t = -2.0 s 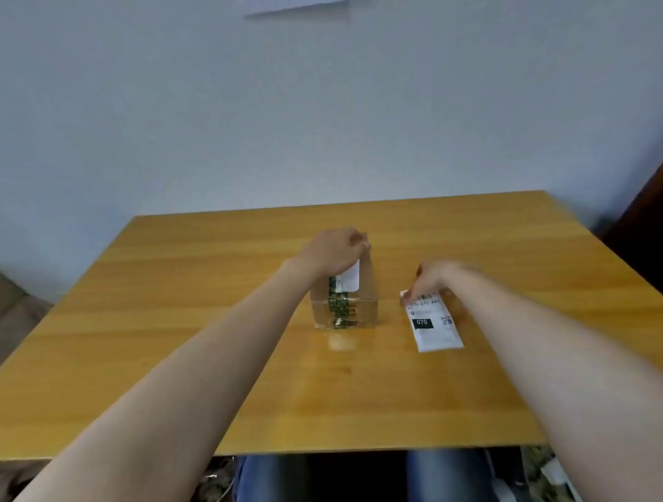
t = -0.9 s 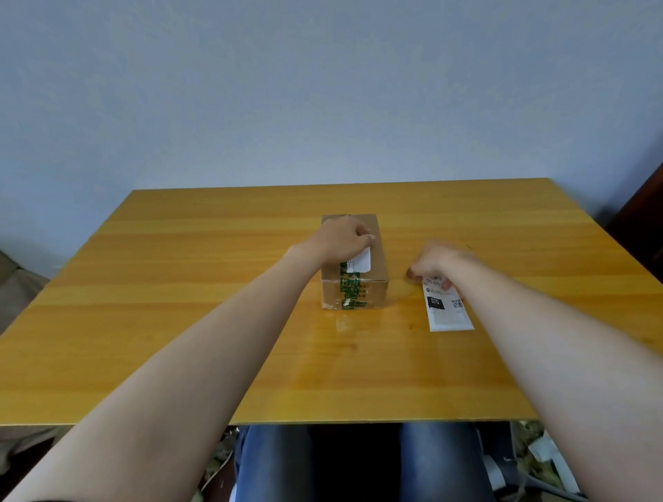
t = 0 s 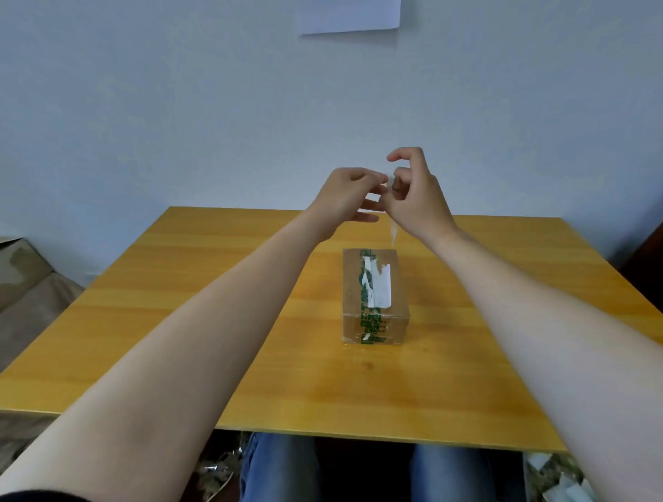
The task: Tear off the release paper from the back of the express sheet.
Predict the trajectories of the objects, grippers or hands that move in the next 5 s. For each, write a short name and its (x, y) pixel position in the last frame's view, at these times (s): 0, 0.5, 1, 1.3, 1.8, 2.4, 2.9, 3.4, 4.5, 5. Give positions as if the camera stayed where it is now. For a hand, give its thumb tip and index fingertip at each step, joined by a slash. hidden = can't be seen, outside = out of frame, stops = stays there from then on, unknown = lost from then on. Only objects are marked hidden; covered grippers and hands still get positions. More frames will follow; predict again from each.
printed white express label: (394, 212) (390, 226) (387, 231) (378, 223) (379, 227) (380, 230) (380, 234) (379, 232) (378, 221) (386, 210)
left hand: (377, 178)/(385, 185) (376, 179)/(380, 194) (368, 194)/(374, 206) (362, 200)/(371, 207) (363, 208)/(370, 211) (369, 209)/(373, 212) (364, 209)/(372, 212) (368, 210)/(371, 217) (362, 203)/(366, 210) (354, 203)/(360, 210)
right hand: (390, 193)/(392, 163) (383, 193)/(367, 182) (374, 197)/(373, 192) (373, 210)/(372, 208) (369, 212)/(371, 214) (376, 211)/(373, 212) (374, 211)/(372, 210) (370, 208)/(371, 210) (386, 196)/(383, 203) (397, 193)/(395, 200)

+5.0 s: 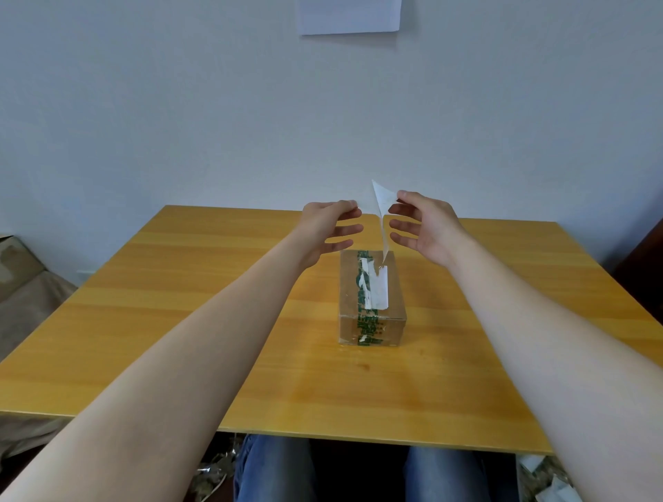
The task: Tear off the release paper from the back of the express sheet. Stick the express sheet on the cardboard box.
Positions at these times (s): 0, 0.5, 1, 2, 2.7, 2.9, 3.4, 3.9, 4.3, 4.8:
printed white express label: (384, 212) (387, 210) (395, 192) (404, 188) (410, 189) (430, 174) (411, 195) (388, 188) (371, 218) (363, 234)
blank white release paper: (369, 203) (365, 202) (357, 194) (345, 209) (340, 212) (331, 219) (256, 247) (257, 263) stops
left hand: (353, 204)/(358, 211) (347, 205)/(352, 213) (335, 208)/(339, 212) (319, 213)/(322, 216) (311, 217)/(314, 221) (302, 218)/(306, 220) (267, 228)/(274, 228) (382, 220)/(374, 190) (375, 227)/(366, 214) (360, 206)/(354, 224)
right hand: (395, 195)/(393, 202) (400, 195)/(398, 202) (414, 196)/(412, 202) (432, 191)/(423, 189) (441, 193)/(426, 186) (444, 195)/(432, 191) (428, 203)/(418, 204) (402, 200)/(388, 199) (373, 211)/(366, 223) (373, 245)/(372, 240)

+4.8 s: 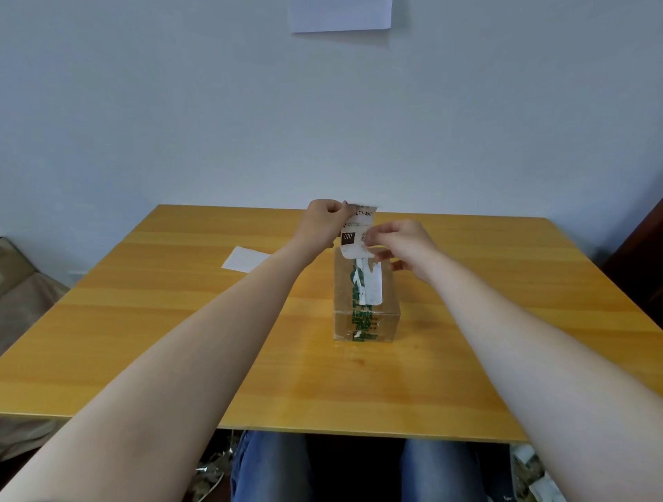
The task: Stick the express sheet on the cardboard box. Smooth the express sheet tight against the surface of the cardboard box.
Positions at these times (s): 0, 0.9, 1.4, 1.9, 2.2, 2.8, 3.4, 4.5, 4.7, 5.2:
printed white express label: (357, 231) (361, 244) (363, 251) (365, 264) (367, 268) (366, 271) (366, 273) (367, 270) stops
left hand: (354, 203)/(348, 221) (353, 223)/(353, 233) (348, 224)/(351, 240) (363, 245)/(355, 255) (365, 244)/(355, 254) (362, 255)/(356, 258) (361, 260)/(343, 243) (364, 262)/(339, 245) (363, 257)/(338, 247) (368, 245)/(340, 248)
right hand: (367, 241)/(366, 237) (379, 270)/(382, 277) (381, 274)/(382, 282) (382, 287)/(385, 297) (385, 292)/(390, 299) (384, 296)/(389, 302) (380, 298)/(395, 298) (366, 267)/(379, 249) (365, 262)/(378, 250) (365, 250)/(376, 250)

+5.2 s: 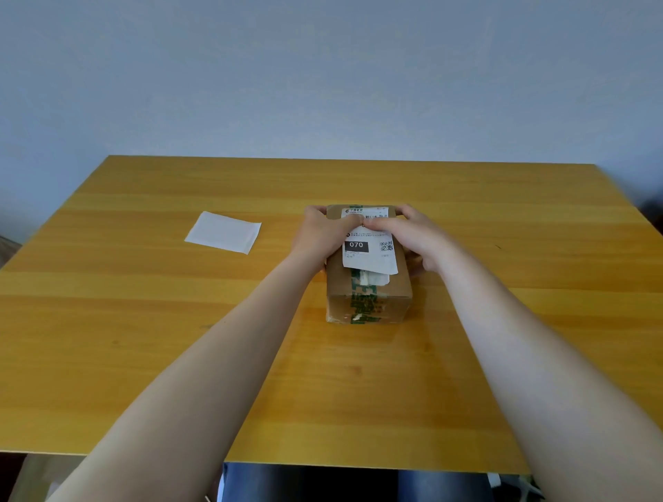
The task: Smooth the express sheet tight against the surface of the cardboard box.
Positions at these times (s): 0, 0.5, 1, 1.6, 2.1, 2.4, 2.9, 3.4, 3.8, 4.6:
left hand: (368, 213)/(331, 215) (364, 204)/(329, 215) (362, 203)/(333, 217) (361, 236)/(335, 207) (361, 236)/(338, 212) (361, 228)/(338, 213) (364, 219)/(338, 213) (367, 210)/(339, 215) (364, 207)/(338, 214) (364, 236)/(338, 216)
right hand: (364, 220)/(378, 218) (363, 210)/(380, 218) (365, 201)/(375, 215) (356, 242)/(371, 213) (357, 239)/(376, 206) (360, 231)/(374, 208) (360, 220)/(374, 210) (362, 206)/(380, 216) (364, 203)/(374, 213) (357, 244)/(366, 212)

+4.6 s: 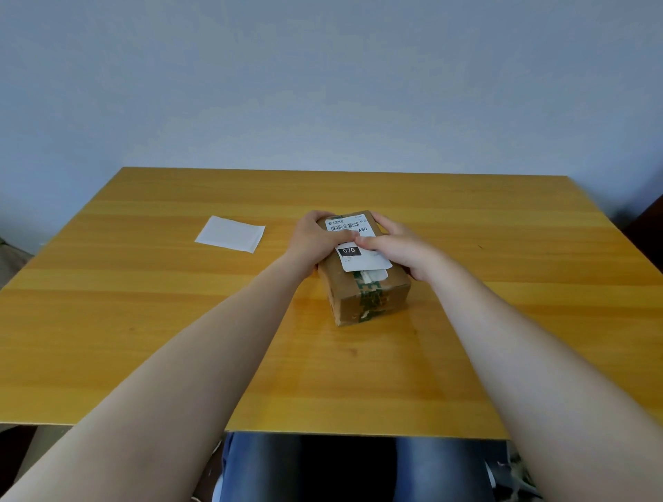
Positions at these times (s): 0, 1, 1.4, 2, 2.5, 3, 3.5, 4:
small cardboard box with green tape: (362, 269) (362, 243) (362, 241) (365, 249) (355, 234) (357, 237) stops
printed white express label: (357, 243) (357, 220) (358, 222) (359, 228) (349, 215) (351, 218) stops
left hand: (359, 234)/(336, 218) (355, 203)/(330, 201) (355, 198)/(330, 200) (354, 194)/(328, 204) (329, 185)/(317, 206) (353, 209)/(339, 204) (351, 202)/(333, 198) (346, 194)/(326, 203)
right hand: (353, 241)/(361, 214) (350, 210)/(352, 192) (352, 206)/(354, 193) (349, 203)/(351, 201) (354, 197)/(360, 191) (349, 212)/(354, 205) (350, 213)/(357, 208) (349, 207)/(355, 210)

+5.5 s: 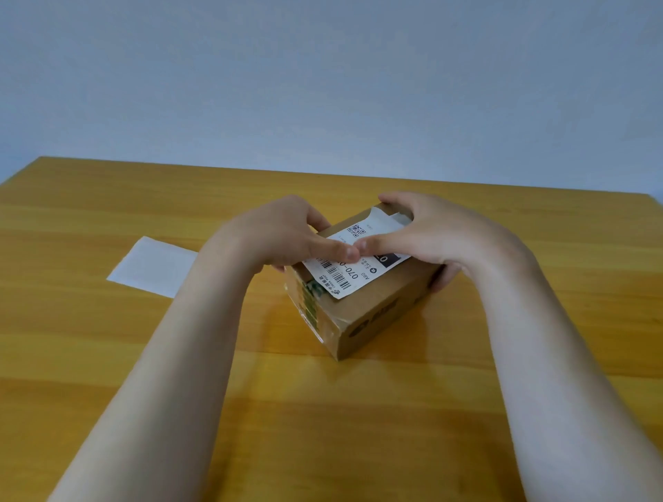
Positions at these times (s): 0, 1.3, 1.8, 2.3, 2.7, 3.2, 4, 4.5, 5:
small cardboard box with green tape: (359, 277) (356, 284) (357, 280) (371, 276) (371, 278) (372, 281) (370, 275) (370, 281) (372, 291)
printed white express label: (355, 254) (354, 260) (359, 261) (369, 257) (368, 260) (368, 264) (364, 259) (363, 263) (367, 275)
left hand: (368, 256)/(342, 249) (355, 230)/(325, 250) (356, 220)/(325, 248) (361, 250)/(336, 203) (357, 232)/(334, 194) (349, 218)/(331, 203) (346, 206)/(318, 196) (358, 243)/(327, 213) (350, 216)/(319, 221)
right hand: (352, 249)/(376, 194) (351, 221)/(361, 192) (353, 210)/(360, 190) (359, 255)/(368, 195) (353, 232)/(366, 195) (353, 221)/(370, 199) (349, 214)/(363, 181) (347, 261)/(357, 194) (341, 230)/(357, 205)

